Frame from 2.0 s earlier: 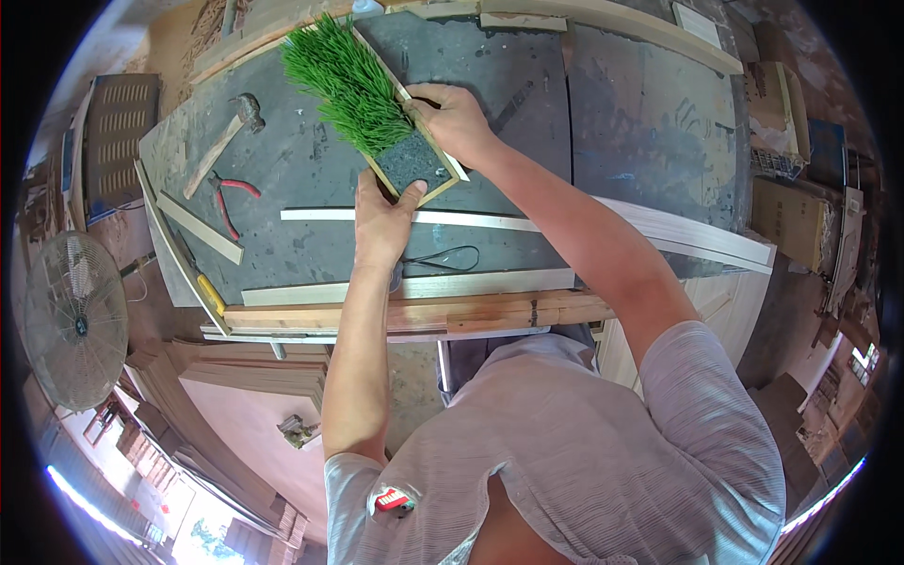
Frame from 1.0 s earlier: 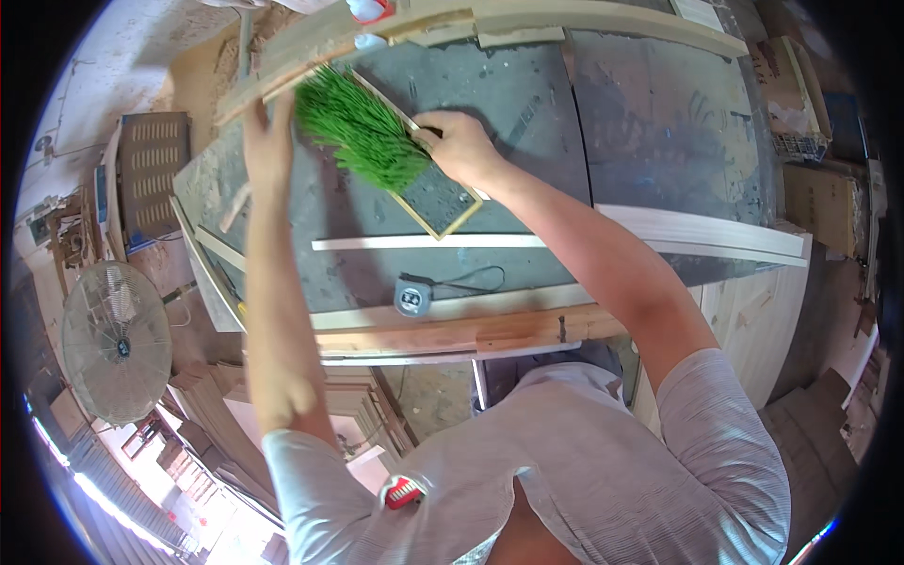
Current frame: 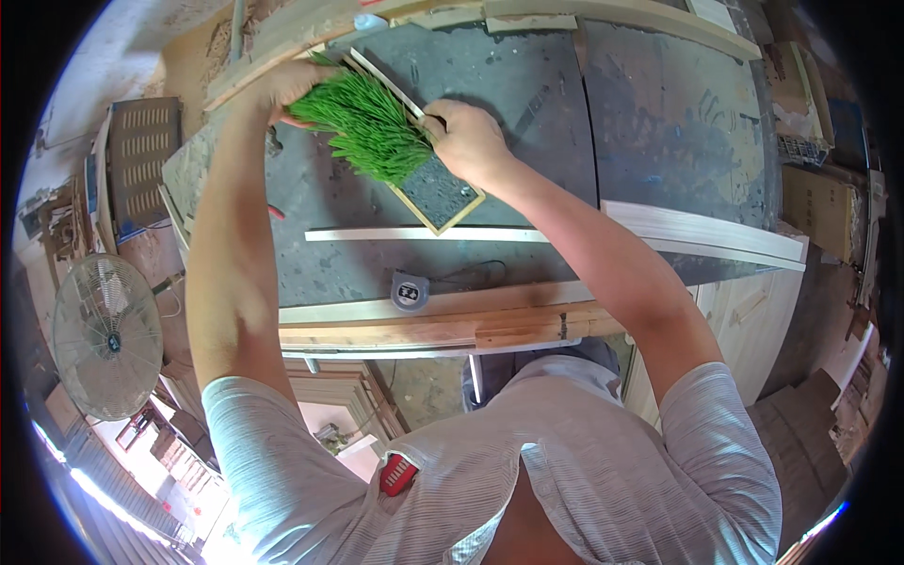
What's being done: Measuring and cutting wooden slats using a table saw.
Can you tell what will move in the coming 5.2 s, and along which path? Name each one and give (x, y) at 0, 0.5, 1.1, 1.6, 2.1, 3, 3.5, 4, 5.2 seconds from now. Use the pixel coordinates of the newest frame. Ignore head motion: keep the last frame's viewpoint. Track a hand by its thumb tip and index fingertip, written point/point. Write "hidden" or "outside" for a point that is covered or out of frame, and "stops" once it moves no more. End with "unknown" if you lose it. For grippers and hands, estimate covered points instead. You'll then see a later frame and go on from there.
wooden planter box with artificial grass: (391, 145) (338, 189) (351, 256) (344, 270) (347, 306) (359, 341) (370, 343) (374, 342) (358, 337)
short pale wooden slat: (412, 109) (346, 126) (351, 205) (367, 209) (457, 264) (394, 343) (372, 329) (353, 314) (332, 317)
left hand: (336, 73)/(334, 87) (259, 124)/(267, 116) (282, 206)/(288, 171) (304, 271)/(277, 202) (285, 293)/(287, 258) (355, 396)/(319, 355) (372, 383)/(324, 357) (351, 367)/(322, 331) (338, 360)/(309, 331)
right hand: (414, 124)/(415, 120) (391, 152)/(383, 136) (403, 255)/(396, 189) (414, 265)/(409, 199) (439, 269)/(439, 246) (410, 323)/(413, 327) (382, 334)/(406, 339) (373, 318)/(333, 304) (371, 295)/(332, 284)

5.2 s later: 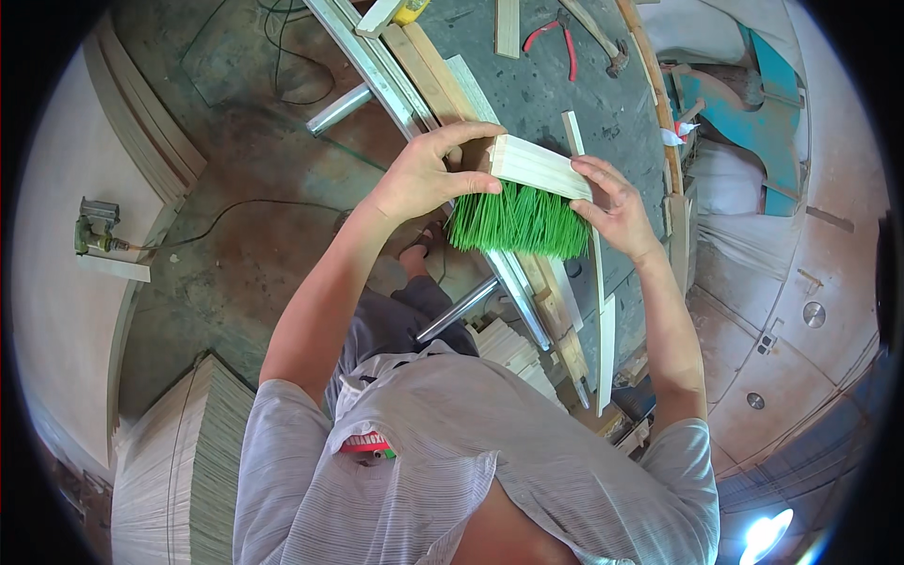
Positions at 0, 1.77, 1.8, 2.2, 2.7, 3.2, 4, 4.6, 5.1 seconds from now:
wooden planter box with artificial grass: (523, 201) (509, 206) (509, 205) (549, 204) (542, 203) (544, 205) (544, 204) (546, 206) (521, 206)
short pale wooden slat: (541, 168) (544, 168) (543, 168) (563, 174) (554, 173) (555, 174) (557, 175) (569, 180) (547, 178)
left hand: (497, 190)/(500, 133) (492, 184)/(518, 141) (494, 182)/(520, 139) (477, 174)/(502, 132) (475, 174)/(494, 130) (474, 177)/(495, 131) (480, 176)/(502, 133) (506, 182)/(534, 145) (464, 184)/(485, 128)
right hand: (574, 205)/(572, 163) (518, 182)/(516, 162) (518, 183)/(516, 163) (597, 217)/(610, 202) (587, 211)/(598, 200) (589, 211)/(601, 203) (586, 209)/(603, 197) (588, 210)/(603, 177) (597, 222)/(604, 189)

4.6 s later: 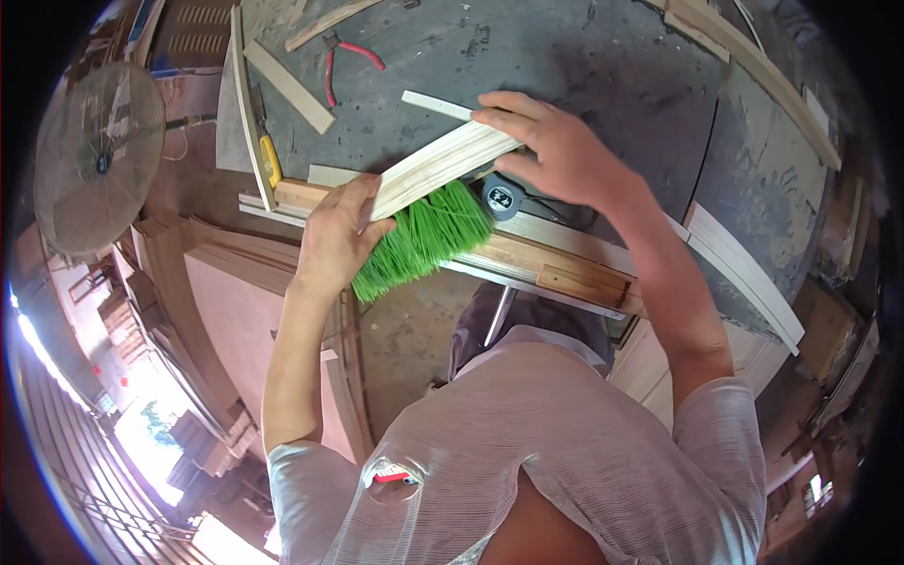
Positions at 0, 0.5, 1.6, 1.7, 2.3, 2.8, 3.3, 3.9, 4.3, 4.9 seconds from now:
wooden planter box with artificial grass: (431, 212) (421, 225) (449, 208) (445, 210) (447, 223) (427, 237) (424, 217) stops
short pale wooden slat: (442, 162) (419, 184) (443, 169) (441, 172) (443, 183) (428, 205) (433, 206) (426, 222) stops
left hand: (387, 224)/(373, 182) (358, 254)/(337, 212) (384, 240)/(352, 204) (381, 244)/(349, 209) (383, 254)/(352, 215) (372, 267)/(339, 231) (345, 270)/(330, 258) (339, 289)/(325, 275) stops
right hand: (506, 158)/(480, 115) (544, 152)/(510, 115) (574, 143)/(544, 102) (574, 145)/(543, 104) (572, 153)/(546, 111) (559, 171)/(529, 129) (516, 177)/(520, 128) (498, 191)/(503, 153) (488, 198)/(492, 162) (495, 192)/(493, 159)

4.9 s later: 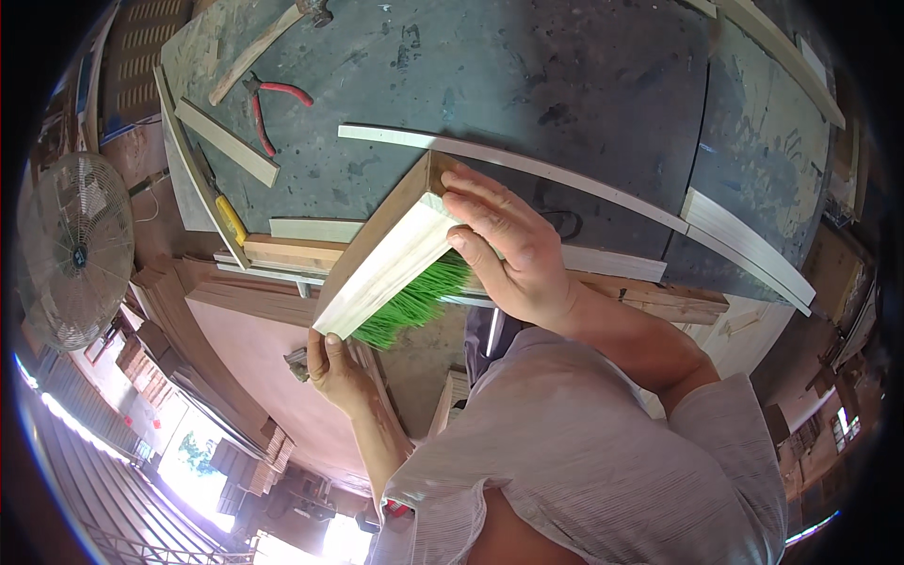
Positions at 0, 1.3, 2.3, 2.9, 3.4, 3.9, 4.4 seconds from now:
wooden planter box with artificial grass: (388, 261) (390, 251) (394, 256) (315, 316) (287, 375) (296, 389) (306, 369)
short pale wooden slat: (391, 264) (408, 265) (409, 269) (351, 339) (326, 393) (331, 400) (322, 370)
left hand: (329, 336)/(315, 322) (339, 338)/(321, 329) (341, 342)/(324, 332) (307, 393)/(284, 388) (319, 404)/(300, 399) (329, 411)/(310, 405) (326, 401)/(309, 397)
right hand: (455, 235)/(446, 200) (488, 222)/(478, 186) (487, 230)/(475, 197) (416, 320)/(382, 294) (344, 423)/(307, 424) (340, 440)/(307, 444) (338, 355)/(313, 334)

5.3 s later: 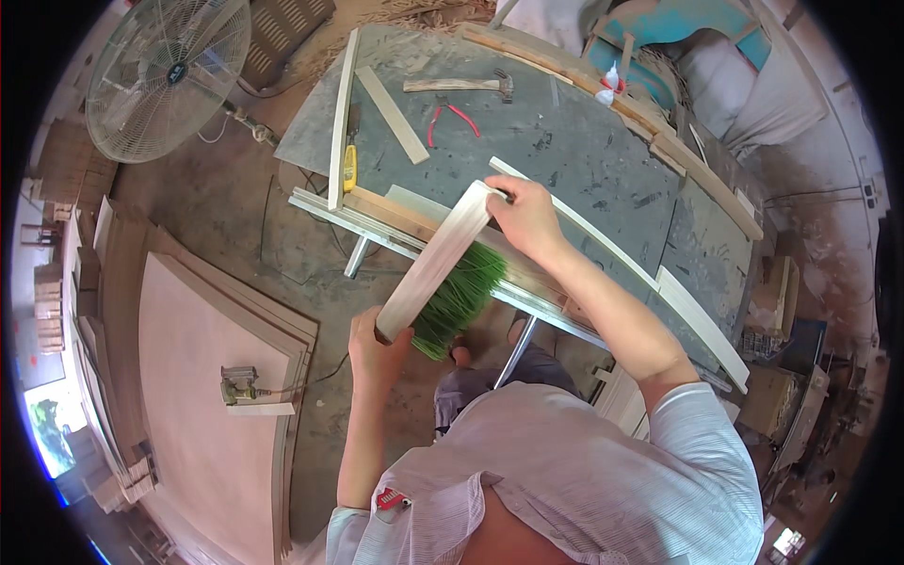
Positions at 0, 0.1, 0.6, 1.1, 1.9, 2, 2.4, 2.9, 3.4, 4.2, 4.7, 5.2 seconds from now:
wooden planter box with artificial grass: (452, 282) (452, 277) (434, 195) (374, 160) (416, 162) stops
short pale wooden slat: (438, 258) (439, 253) (420, 165) (392, 167) (534, 263) (551, 271) (577, 299) (603, 300) (631, 332) (680, 365) (653, 271) (623, 259)
longer wide pale wooden slat: (703, 325) (703, 325) (703, 325) (703, 325) (698, 330) (699, 331) (713, 333) (748, 343) (658, 456) (717, 438) hidden hidden
left hand: (406, 334)/(383, 309) (406, 325)/(384, 302) (385, 221)/(385, 232) (323, 189)/(330, 195) (487, 310)/(481, 312) (508, 316)/(499, 317) (538, 333)/(527, 331) (578, 323)/(558, 326) (618, 315)/(592, 332) (662, 336)/(633, 370) (620, 232)/(603, 239) (584, 216)/(568, 222)
right hand: (490, 197)/(489, 181) (487, 185)/(486, 171) (516, 184)/(524, 162) (652, 321)/(658, 305) (677, 324)/(682, 301) (677, 324)/(682, 300) (690, 317)/(689, 308) (734, 333)/(738, 318) (645, 448)/(652, 440) (703, 382)/(703, 370) (687, 303)/(680, 304) (662, 289)/(660, 289)

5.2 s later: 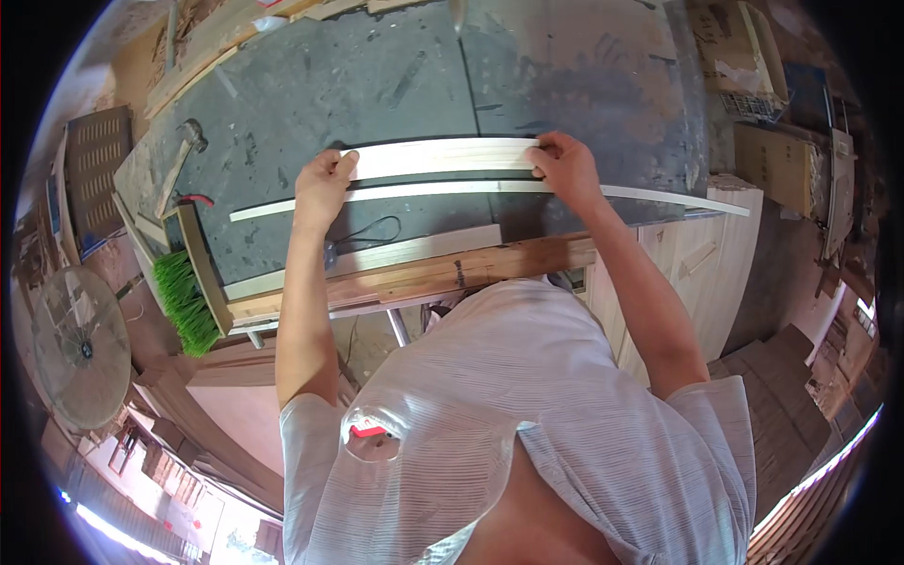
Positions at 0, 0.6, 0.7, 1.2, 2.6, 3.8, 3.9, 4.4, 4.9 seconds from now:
short pale wooden slat: (442, 155) (430, 161) (430, 159) (376, 159) (414, 166) (407, 172) (408, 174) (392, 164) (376, 135)
left hand: (355, 154)/(348, 171) (345, 166)/(332, 159) (347, 166)/(334, 156) (374, 141)/(378, 137) (411, 174)/(413, 144) (429, 200)/(433, 160) (425, 200)/(428, 160) (388, 183)/(403, 147) (362, 163)/(375, 123)
right hand: (529, 151)/(532, 146) (519, 153)/(526, 141) (520, 150)/(526, 138) (454, 234)/(466, 226) (500, 166)/(504, 165) (518, 214)/(519, 210) (524, 261)/(524, 257) (550, 235)/(543, 235) (526, 188)/(539, 173)

